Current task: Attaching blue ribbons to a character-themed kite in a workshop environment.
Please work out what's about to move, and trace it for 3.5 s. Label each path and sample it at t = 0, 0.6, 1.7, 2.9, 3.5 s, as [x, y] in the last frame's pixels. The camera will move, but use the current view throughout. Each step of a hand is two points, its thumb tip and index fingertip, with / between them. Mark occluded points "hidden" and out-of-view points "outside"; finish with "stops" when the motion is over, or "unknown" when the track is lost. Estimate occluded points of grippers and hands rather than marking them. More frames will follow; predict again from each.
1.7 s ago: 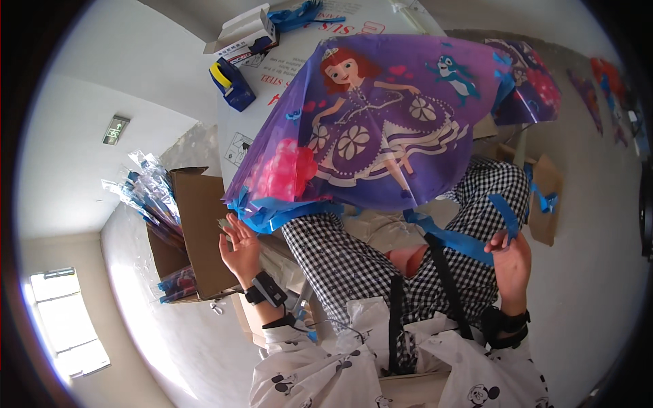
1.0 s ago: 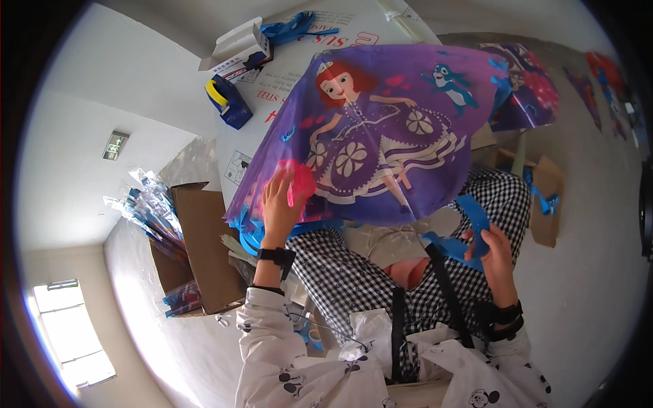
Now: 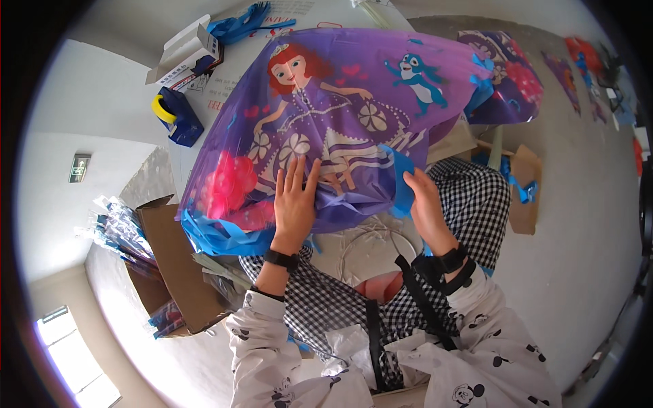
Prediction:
purple princess kite: [324, 133] [319, 134] [317, 89] [322, 94] [322, 94]
blue ribbon strip: [402, 184] [428, 197] [405, 133] [381, 175] [374, 192]
bunch of blue ribbons: [403, 196] [423, 215] [405, 156] [392, 194] [397, 205]
left hand: [307, 194]/[319, 161] [318, 226]/[320, 229] [320, 150]/[314, 152] [369, 173]/[374, 172] [383, 203]/[382, 208]
right hand: [409, 173]/[399, 171] [434, 196]/[427, 194] [407, 114]/[407, 124] [393, 184]/[386, 183] [389, 211]/[380, 199]

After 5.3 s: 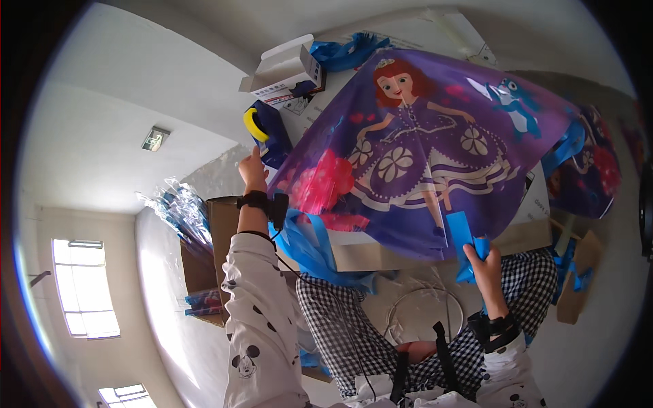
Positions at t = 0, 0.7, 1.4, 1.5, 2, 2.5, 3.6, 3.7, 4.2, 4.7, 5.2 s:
blue ribbon strip: [460, 235] [466, 232] [469, 232] [457, 232] [457, 245] stops
bunch of blue ribbons: [479, 250] [483, 249] [486, 250] [474, 248] [475, 259] [468, 263] [463, 264] stops
left hand: [256, 145]/[258, 154] [261, 148]/[265, 149] [271, 151]/[273, 151] [270, 167]/[269, 167] [409, 235]/[410, 223] [443, 225]/[442, 214] [434, 214]/[432, 210] [436, 215]/[434, 212] [450, 234]/[448, 230] [446, 220]/[446, 217] [438, 214]/[438, 210]
right hand: [466, 244]/[471, 253] [470, 243]/[474, 251] [473, 244]/[476, 252] [465, 244]/[468, 249] [468, 256]/[475, 250] [464, 257]/[461, 237] [464, 260]/[463, 237] [464, 261]/[463, 237] [458, 266]/[464, 236] stops

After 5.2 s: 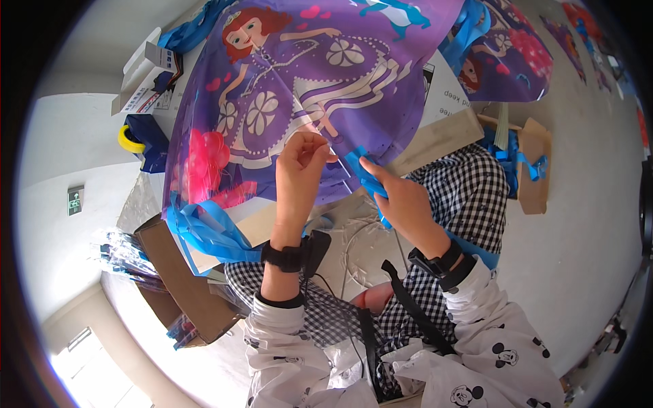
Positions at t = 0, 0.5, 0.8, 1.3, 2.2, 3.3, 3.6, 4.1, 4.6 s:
blue ribbon strip: [367, 176] [365, 175] [364, 174] [370, 175] [372, 187] [369, 188] [367, 188] [362, 190] [359, 191]
bunch of blue ribbons: [380, 194] [405, 181] [406, 182] hidden hidden hidden hidden hidden hidden
left hand: [325, 148]/[324, 144] [342, 153]/[341, 147] [345, 156]/[344, 150] [348, 154]/[345, 148] [345, 155]/[344, 151] [332, 148]/[330, 139] [336, 148]/[350, 123] [352, 141]/[361, 124] [351, 139]/[352, 122]
right hand: [378, 194]/[365, 157] [368, 196]/[365, 160] [364, 198]/[366, 159] [389, 190]/[387, 161] [387, 192]/[367, 171] [386, 191]/[369, 172] [382, 189]/[367, 172] stops

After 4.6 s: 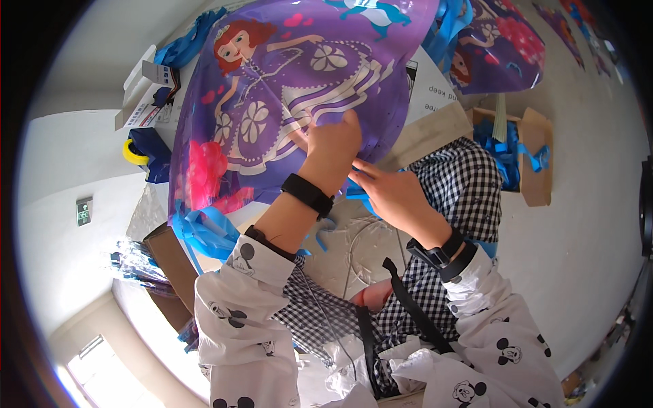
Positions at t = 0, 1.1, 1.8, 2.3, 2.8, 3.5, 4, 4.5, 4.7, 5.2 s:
blue ribbon strip: [357, 191] [430, 233] [425, 247] stops
bunch of blue ribbons: hidden [566, 329] hidden [360, 340] [340, 288] [356, 274] [363, 273] [372, 287] [367, 281] [364, 282]
left hand: [341, 141]/[341, 124] [371, 250]/[362, 236] [421, 376]/[426, 374] [349, 345]/[346, 336] [315, 271]/[309, 273] [337, 264]/[327, 247] [328, 260]/[329, 253] [338, 262]/[338, 265] [344, 267]/[342, 267] [335, 270]/[344, 267]
right hand: [372, 190]/[357, 173] [543, 305]/[547, 278] unknown

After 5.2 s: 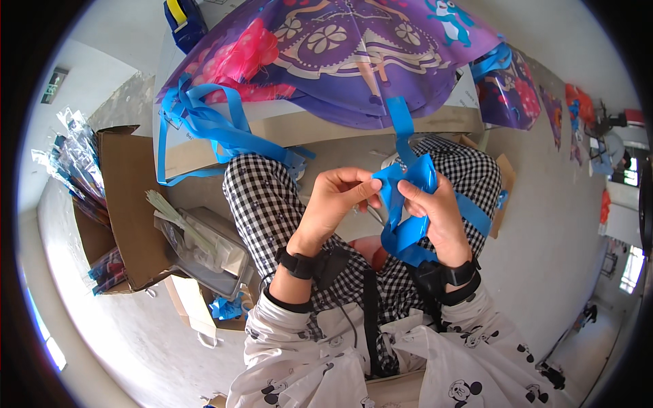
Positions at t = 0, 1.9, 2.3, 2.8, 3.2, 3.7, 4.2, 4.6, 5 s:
bunch of blue ribbons: [401, 204] [381, 161] [376, 153] stops
left hand: [376, 183]/[380, 186] [368, 141]/[355, 124] [358, 133]/[367, 115] [355, 142]/[368, 118] stops
right hand: [400, 184]/[412, 185] [378, 141]/[381, 137] [376, 128]/[379, 124] [378, 133]/[380, 123] [375, 142]/[378, 120] stops

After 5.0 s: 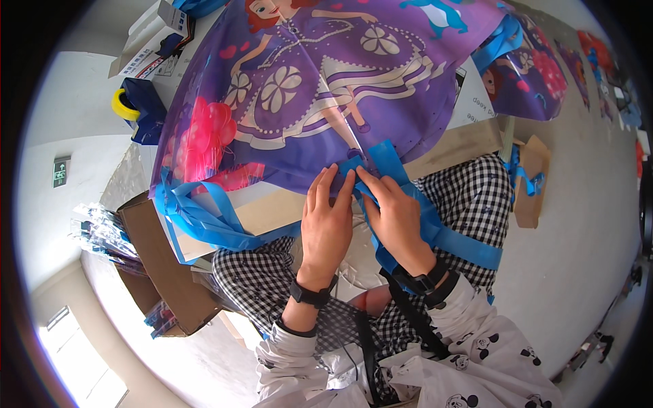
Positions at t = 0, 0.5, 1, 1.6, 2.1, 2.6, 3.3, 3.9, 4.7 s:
bunch of blue ribbons: [367, 212] [367, 211] [367, 212] [366, 196] [367, 203] [365, 201] [362, 200] [367, 200] [358, 187]

